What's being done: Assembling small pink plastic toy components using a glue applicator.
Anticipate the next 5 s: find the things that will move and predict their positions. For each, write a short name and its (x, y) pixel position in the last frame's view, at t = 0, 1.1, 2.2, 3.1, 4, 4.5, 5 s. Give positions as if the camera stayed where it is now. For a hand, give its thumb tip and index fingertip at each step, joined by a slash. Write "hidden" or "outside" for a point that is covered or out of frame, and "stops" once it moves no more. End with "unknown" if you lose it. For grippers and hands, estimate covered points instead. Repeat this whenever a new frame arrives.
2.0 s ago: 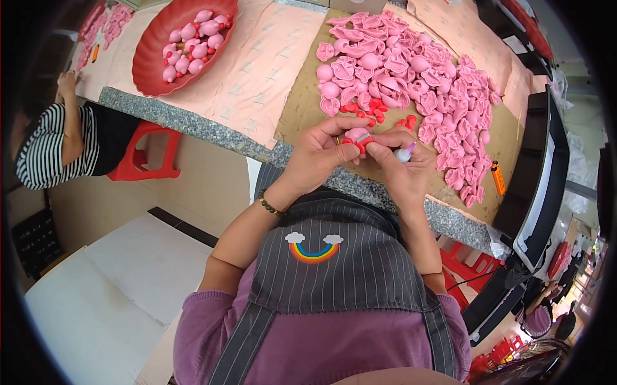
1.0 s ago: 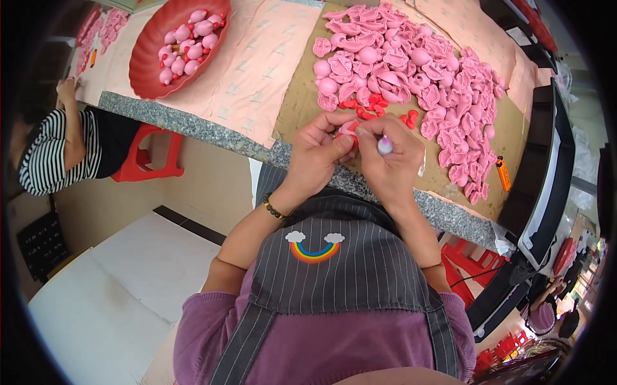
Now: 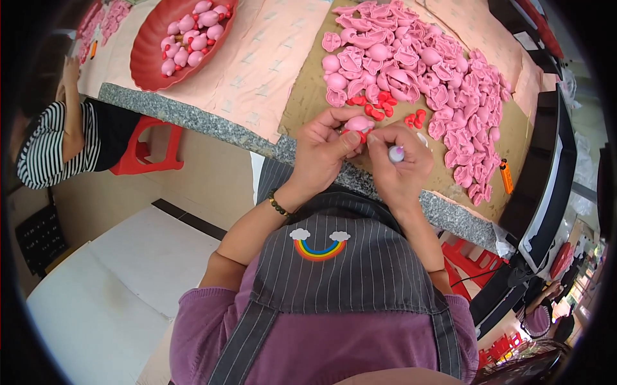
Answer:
pink plastic toy with red cap: (358, 127) (356, 125) (354, 125) (356, 125) (359, 123) (340, 124) (342, 131)
small glue bottle with purple nozzle: (396, 153) (412, 157) (392, 149) (392, 144) (414, 135) (410, 138) (384, 148)
small metal blade: (366, 130) (373, 131) hidden hidden (379, 114) (370, 123) hidden
left hand: (358, 133)/(360, 112) (352, 128)/(359, 108) (355, 131)/(356, 110) (358, 133)/(358, 112) (347, 122)/(362, 105) (311, 100)/(354, 114) (322, 104)/(351, 124)
right hand: (373, 131)/(375, 134) (381, 136)/(380, 125) (372, 127)/(371, 125) (377, 124)/(375, 122) (385, 117)/(386, 104) (375, 125)/(376, 116) (355, 128)/(354, 126)

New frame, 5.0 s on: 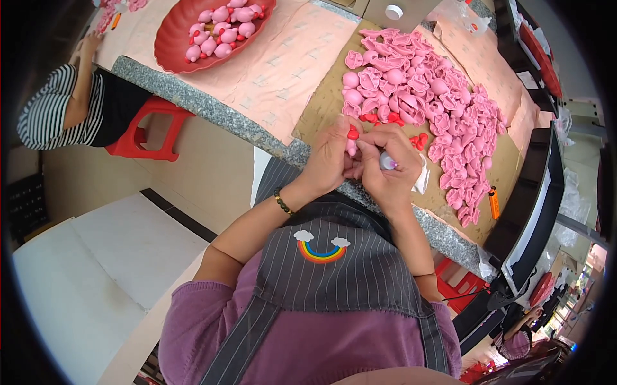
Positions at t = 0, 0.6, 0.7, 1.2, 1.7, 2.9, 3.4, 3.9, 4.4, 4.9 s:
pink plastic toy with red cap: (352, 141) (395, 132) (413, 121) (414, 110) (414, 112) (414, 111) (414, 110) (418, 113) (422, 113) (408, 106)
small glue bottle with purple nozzle: (389, 162) (430, 160) (444, 148) (444, 137) (442, 141) (444, 141) stops
left hand: (337, 114)/(360, 136) (387, 107)/(391, 128) (408, 98)/(410, 118) (409, 89)/(415, 108) (411, 90)/(416, 109) (409, 87)/(417, 107) (408, 86)/(418, 106) (412, 89)/(417, 109) (417, 90)/(420, 105) (413, 81)/(416, 103)
right hand: (365, 140)/(365, 138) (407, 131)/(406, 133) (418, 124)/(420, 127) (423, 115)/(424, 116) (422, 115)/(423, 118) (426, 115)/(424, 116) (428, 113)/(427, 115) stops

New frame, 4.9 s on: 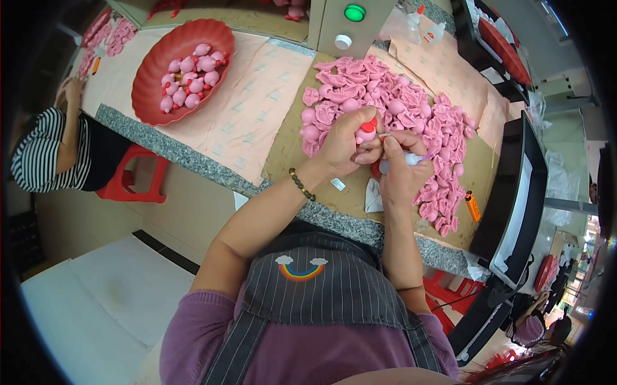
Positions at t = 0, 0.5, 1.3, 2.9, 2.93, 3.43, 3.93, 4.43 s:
pink plastic toy with red cap: (366, 133) (368, 127) (372, 116) (378, 131) stops
left hand: (368, 107)/(374, 128) (364, 101)/(376, 121) (351, 96)/(373, 106) (384, 133)/(386, 126) (386, 135)/(387, 125) (374, 121)/(390, 125) stops
right hand: (389, 137)/(391, 137) (387, 139)/(392, 130) (390, 141)/(394, 124) (390, 135)/(391, 130) (390, 135)/(391, 130) (394, 132)/(395, 129) (389, 133)/(388, 134) (388, 133)/(387, 135)

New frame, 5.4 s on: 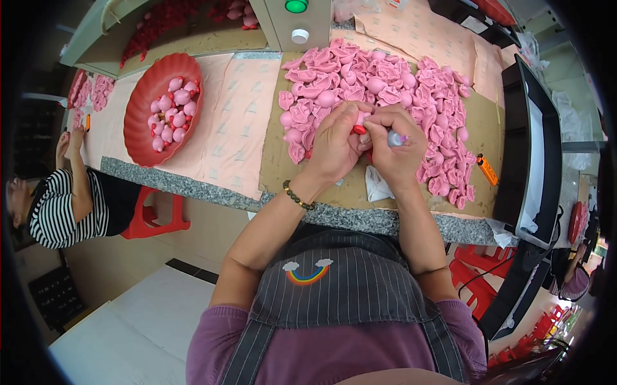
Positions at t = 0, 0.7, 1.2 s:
small glue bottle with purple nozzle: (395, 140) (408, 133) (413, 136)
left hand: (351, 107)/(368, 110) (344, 102)/(366, 103) (339, 92)/(370, 97)
right hand: (374, 118)/(372, 119) (379, 115)/(380, 110) (384, 118)/(387, 111)

